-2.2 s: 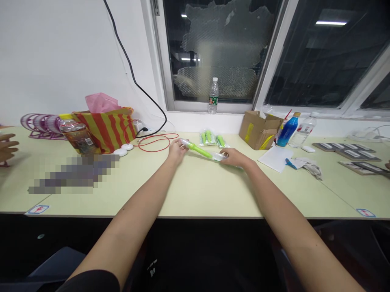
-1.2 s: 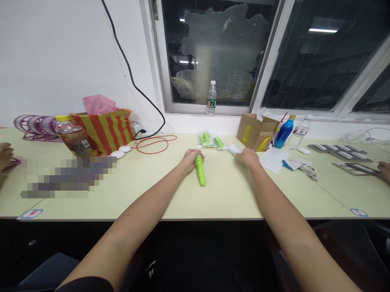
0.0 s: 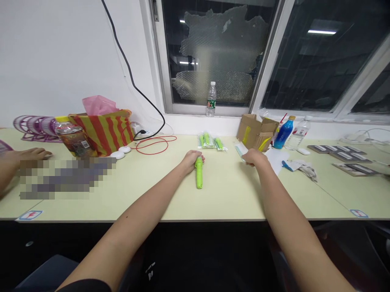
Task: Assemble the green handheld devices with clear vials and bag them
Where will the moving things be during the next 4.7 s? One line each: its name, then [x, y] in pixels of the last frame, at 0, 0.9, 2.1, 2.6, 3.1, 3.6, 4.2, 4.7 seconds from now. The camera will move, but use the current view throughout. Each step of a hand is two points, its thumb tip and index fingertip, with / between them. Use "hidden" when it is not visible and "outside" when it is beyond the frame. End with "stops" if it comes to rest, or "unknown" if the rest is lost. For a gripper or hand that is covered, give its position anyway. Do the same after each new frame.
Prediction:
green handheld device: [199, 174] [210, 167] [207, 168] [207, 166] [200, 160] [209, 173] [204, 162] [202, 163]
left hand: [204, 153]/[199, 152] [201, 148]/[198, 148] [198, 144]/[192, 148] [200, 143]/[194, 147] [193, 145]/[189, 149] [202, 144]/[201, 147] [198, 145]/[195, 147] unknown
right hand: [244, 158]/[246, 158] [206, 162]/[208, 165] [200, 161]/[200, 170] [201, 161]/[205, 166] [200, 163]/[203, 162] [204, 160]/[200, 171] [198, 164]/[204, 167] [197, 165]/[203, 165]

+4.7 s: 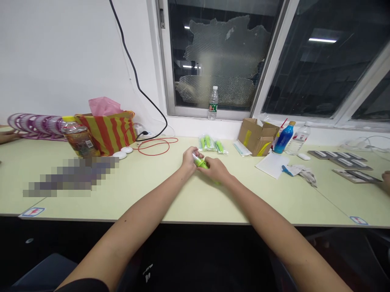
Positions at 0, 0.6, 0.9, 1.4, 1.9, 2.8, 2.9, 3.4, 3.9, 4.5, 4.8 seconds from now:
green handheld device: [202, 165] [215, 171] [206, 164] [213, 172] [209, 162] [216, 159] [217, 159] stops
right hand: [198, 167]/[204, 167] [206, 161]/[207, 168] [203, 168]/[210, 166] [206, 162]/[206, 166] [207, 164]/[212, 167] [209, 159]/[212, 161] [209, 158]/[213, 162] [214, 158]/[218, 162] stops

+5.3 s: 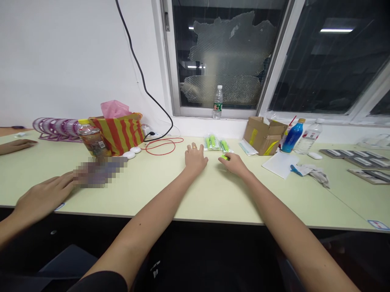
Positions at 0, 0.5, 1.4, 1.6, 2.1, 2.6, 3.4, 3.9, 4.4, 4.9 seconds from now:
green handheld device: [225, 157] [226, 158] [224, 160] [224, 160] [225, 157] [225, 173] [216, 163] stops
clear vial: [195, 147] [195, 148] [188, 141] [188, 140] [190, 145] stops
left hand: [206, 157]/[203, 147] [201, 157]/[201, 150] [195, 150]/[193, 141] [195, 150]/[193, 140] [196, 148]/[189, 138] [224, 170]/[223, 163] [219, 165]/[218, 164] [214, 162]/[220, 161] [213, 162]/[214, 162] [208, 159]/[211, 158]
right hand: [220, 158]/[224, 162] [220, 158]/[224, 162] [219, 161]/[223, 164] [218, 161]/[222, 164] [219, 156]/[223, 162] [217, 154]/[217, 171] [215, 167]/[220, 169] stops

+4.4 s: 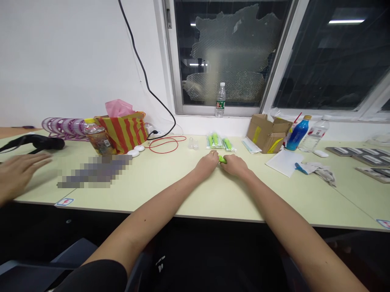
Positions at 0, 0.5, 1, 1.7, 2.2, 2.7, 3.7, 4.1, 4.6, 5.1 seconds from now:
small yellow piece: hidden hidden hidden [206, 154] [200, 153] [189, 151] [185, 144] [186, 144] stops
left hand: [216, 160]/[217, 160] [210, 157]/[213, 156] [206, 152]/[207, 151] [204, 154]/[205, 156] [200, 153]/[201, 155] [189, 150]/[186, 148] [184, 146]/[187, 145] stops

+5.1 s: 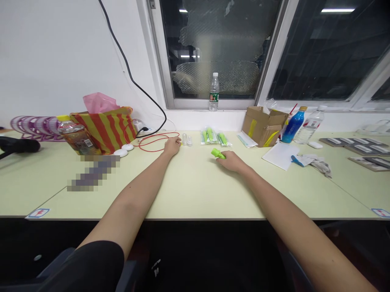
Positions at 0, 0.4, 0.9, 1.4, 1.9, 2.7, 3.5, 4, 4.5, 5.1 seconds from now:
green handheld device: [219, 154] [219, 155] [216, 157] [218, 165] [222, 164] stops
green handheld device: [222, 138] [222, 138] [222, 138] [222, 138] [222, 138] [233, 141] [220, 145] [219, 145] [222, 144] [223, 147]
clear plastic wrapper with card: [224, 140] [224, 140] [224, 140] [224, 140] [224, 140] [232, 141] [215, 144] [215, 145] [218, 144] [219, 148]
left hand: [179, 145]/[182, 141] [178, 145]/[181, 141] [205, 154]/[208, 150] [214, 168]/[216, 162] [212, 158]/[212, 161] [208, 152]/[208, 158] [204, 145]/[196, 135] [204, 148]/[196, 134] [208, 153]/[200, 144] [204, 146]/[202, 147]
right hand: [218, 160]/[221, 162] [218, 160]/[222, 162] [219, 162]/[217, 160] [219, 155]/[219, 161] [230, 142]/[232, 144] [238, 142]/[243, 140] [236, 147]/[237, 140] [234, 145]/[235, 135] [236, 135]/[235, 135] [236, 134]/[235, 136]

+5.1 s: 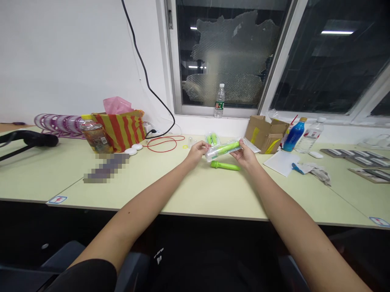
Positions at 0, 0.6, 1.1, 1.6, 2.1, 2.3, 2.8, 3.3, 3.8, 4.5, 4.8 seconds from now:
green handheld device: [227, 149] [230, 147] [232, 148] [235, 150] [239, 147] [239, 147] [238, 144] [223, 143] [201, 140] [205, 144] [205, 144]
clear plastic wrapper with card: [224, 150] [225, 148] [227, 147] [231, 151] [235, 148] [236, 147] [235, 144] [228, 143] [231, 144] [241, 148] [239, 148]
left hand: [210, 149]/[208, 150] [207, 145]/[203, 146] [206, 144]/[203, 146] [215, 155]/[216, 152] [215, 155]/[212, 157] [214, 156]/[215, 155] [217, 157]/[216, 151] [201, 141]/[200, 141] [181, 134]/[180, 136] [186, 139]/[185, 139] [186, 139]/[185, 140]
right hand: [239, 139]/[238, 141] [242, 141]/[241, 141] [243, 143]/[241, 144] [247, 143]/[245, 144] [254, 138]/[250, 139] [254, 137]/[250, 138] [252, 136]/[249, 137] [246, 142]/[246, 140] [249, 144]/[253, 144] [247, 150]/[247, 148] [245, 151]/[244, 151]

